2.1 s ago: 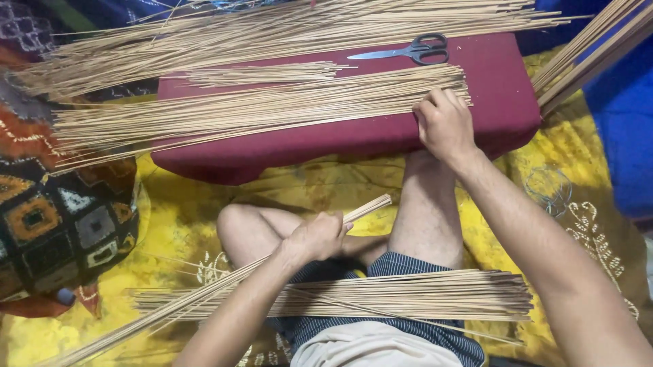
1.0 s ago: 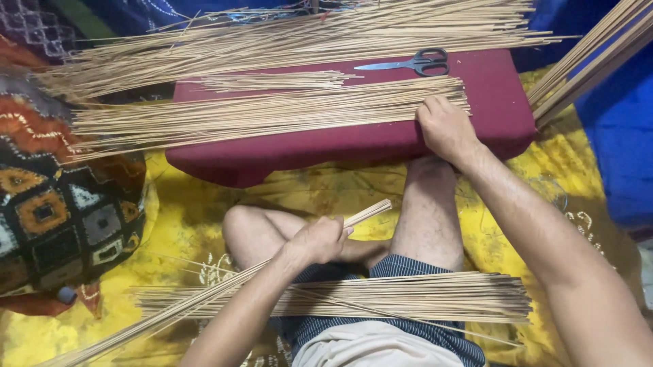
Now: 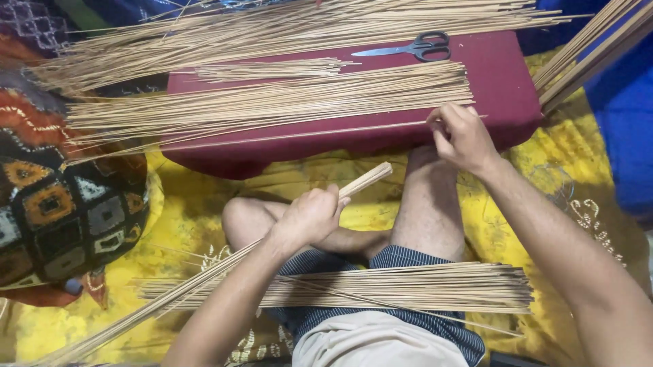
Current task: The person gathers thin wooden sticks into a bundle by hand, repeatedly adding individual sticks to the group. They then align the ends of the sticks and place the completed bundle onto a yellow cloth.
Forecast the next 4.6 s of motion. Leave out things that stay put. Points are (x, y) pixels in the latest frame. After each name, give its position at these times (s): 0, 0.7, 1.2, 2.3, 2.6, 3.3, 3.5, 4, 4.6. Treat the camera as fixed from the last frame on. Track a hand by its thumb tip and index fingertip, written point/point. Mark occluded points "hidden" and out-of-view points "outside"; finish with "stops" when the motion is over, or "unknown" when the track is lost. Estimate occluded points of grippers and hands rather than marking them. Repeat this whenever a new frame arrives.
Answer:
small bundle of thin wooden sticks: (209, 275) (278, 275) (294, 271) (286, 272) (209, 280) (211, 285) (205, 266) (204, 275) (204, 280)
single thin wooden stick: (311, 134) (306, 255) (307, 263) hidden hidden hidden hidden hidden hidden
left hand: (345, 207)/(332, 208) (352, 215)/(341, 232) (349, 211)/(347, 225) (365, 217)/(348, 227) (357, 232)/(339, 226) (361, 227)/(347, 233) (348, 216)/(345, 216) (359, 221)/(352, 227) (362, 221)/(345, 224)
right hand: (436, 130)/(432, 124) (382, 210)/(377, 206) (385, 186)/(392, 170) (382, 187)/(388, 169) (392, 217)/(380, 185) (383, 202)/(386, 197) (383, 220)/(391, 209) (370, 186)/(383, 188) (380, 206)/(389, 202)

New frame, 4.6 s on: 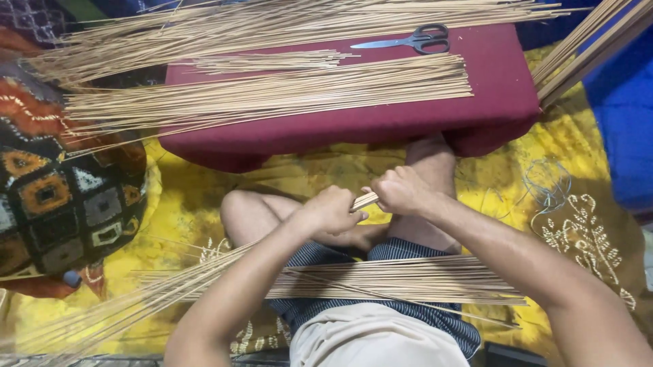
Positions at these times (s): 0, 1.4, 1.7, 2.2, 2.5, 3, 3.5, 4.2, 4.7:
small bundle of thin wooden sticks: (204, 273) (205, 269) (205, 276) (210, 272) (208, 273) (206, 275) (213, 265) (282, 260) (291, 272)
single thin wooden stick: hidden hidden hidden hidden hidden (292, 116) (222, 222) (287, 260) (310, 276)
left hand: (362, 215)/(344, 217) (339, 208)/(348, 208) (351, 217)/(344, 220) (338, 215)/(332, 212) (327, 213)/(327, 213) (333, 211)/(328, 209) (351, 190)/(339, 187) (353, 204)/(346, 210) (366, 198)/(356, 211)
right hand: (380, 200)/(388, 196) (375, 201)/(385, 195) (370, 192)/(380, 191) (408, 118)/(415, 115) (433, 102)/(432, 102) (439, 99)/(439, 95) (410, 168)/(408, 166) (389, 196)/(386, 181) (374, 182)/(384, 164)

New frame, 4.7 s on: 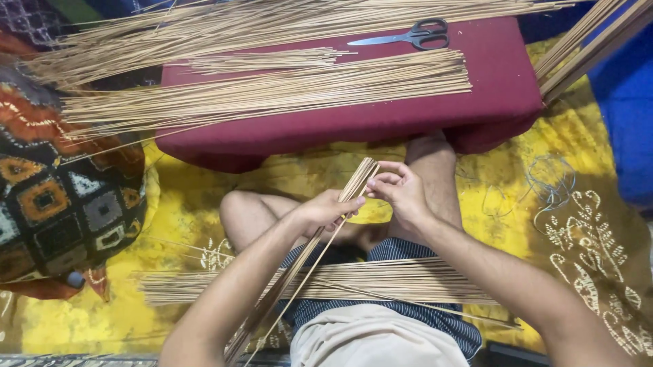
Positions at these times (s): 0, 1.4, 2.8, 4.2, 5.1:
small bundle of thin wooden sticks: (288, 273) (219, 283) (200, 256) (201, 273) (204, 261)
left hand: (362, 199)/(352, 212) (374, 229)/(352, 235) (337, 229)/(341, 227) (355, 223)/(347, 230) (349, 216)/(341, 228)
right hand: (370, 182)/(380, 164) (410, 137)/(360, 159) (380, 207)/(391, 205) (371, 203)/(377, 199) (376, 218)/(386, 207)

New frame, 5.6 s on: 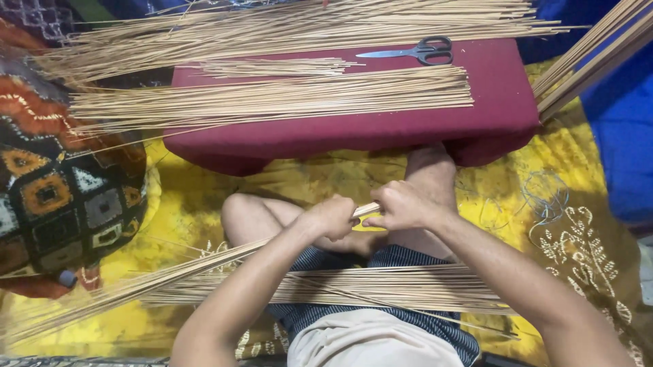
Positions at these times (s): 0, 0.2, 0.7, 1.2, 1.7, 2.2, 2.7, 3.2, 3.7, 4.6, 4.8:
small bundle of thin wooden sticks: (204, 264) (205, 258) (206, 243) (206, 253) (204, 269) (202, 274) (204, 266) (203, 272) (205, 263) (204, 269) (203, 269)
left hand: (351, 227)/(343, 231) (341, 221)/(340, 223) (343, 224)/(341, 222) (336, 225)/(334, 228) (354, 229)/(341, 230) (341, 233)/(339, 233) (349, 229)/(343, 227) (345, 229)/(344, 227) (333, 223)/(333, 224) stops
right hand: (367, 224)/(383, 212) (413, 138)/(378, 161) (389, 158)/(359, 181) (364, 227)/(368, 206) (373, 215)/(382, 209) (375, 228)/(384, 222) (370, 208)/(380, 206) (399, 150)/(366, 171) (374, 173)/(363, 188) (428, 119)/(428, 113) (429, 119)/(428, 113)

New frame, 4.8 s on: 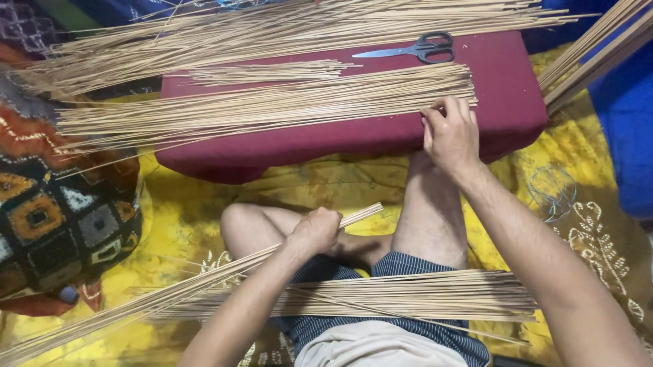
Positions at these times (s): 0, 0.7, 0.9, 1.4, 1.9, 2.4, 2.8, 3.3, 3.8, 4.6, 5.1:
small bundle of thin wooden sticks: (199, 282) (194, 287) (196, 284) (203, 292) (242, 293) (273, 284) (280, 285) (282, 288) (277, 289) (198, 275) (198, 288)
single thin wooden stick: hidden (283, 126) (278, 152) (304, 292) (294, 287) (308, 292) (304, 290) (302, 293) hidden hidden hidden
left hand: (333, 229)/(333, 230) (331, 232)/(330, 233) (330, 220)/(328, 219) (344, 232)/(337, 230) (352, 235)/(346, 246) (358, 222)/(348, 230) (365, 222)/(351, 230) (366, 234)/(348, 234) (365, 228)/(346, 236) (362, 251)/(342, 239) (370, 250)/(351, 236)
right hand: (426, 120)/(424, 115) (427, 130)/(421, 123) (416, 155)/(404, 150) (396, 233)/(380, 237) (388, 224)/(385, 214) (384, 201)/(388, 184) (374, 203)/(383, 180) (372, 202)/(384, 180) (386, 188)/(385, 181) (375, 187)/(366, 184) (379, 228)/(392, 225)

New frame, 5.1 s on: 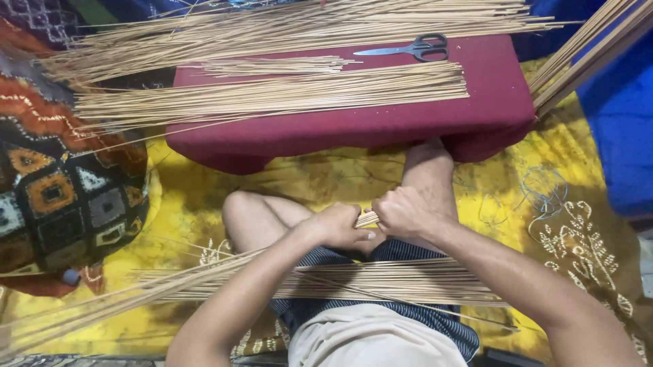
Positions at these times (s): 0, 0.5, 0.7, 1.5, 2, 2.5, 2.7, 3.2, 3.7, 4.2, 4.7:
small bundle of thin wooden sticks: (204, 273) (203, 261) (205, 263) (205, 255) (206, 264) (207, 273) (209, 270) (214, 265) (230, 274) (258, 272) (271, 276)
left hand: (371, 240)/(352, 228) (358, 225)/(352, 227) (367, 234)/(352, 223) (359, 231)/(343, 223) (347, 240)/(338, 234) (363, 232)/(347, 231) (360, 230)/(355, 228) (358, 233)/(354, 225) (360, 245)/(357, 235) (395, 259)/(389, 246) (419, 273)/(410, 262)
right hand: (380, 221)/(392, 218) (380, 234)/(390, 227) (382, 220)/(397, 219) (388, 211)/(399, 210) (386, 223)/(393, 215) (389, 212)/(393, 207) (385, 216)/(390, 208) (417, 143)/(376, 169) (437, 264)/(450, 255) (478, 294)/(483, 295) (442, 264)/(431, 229)

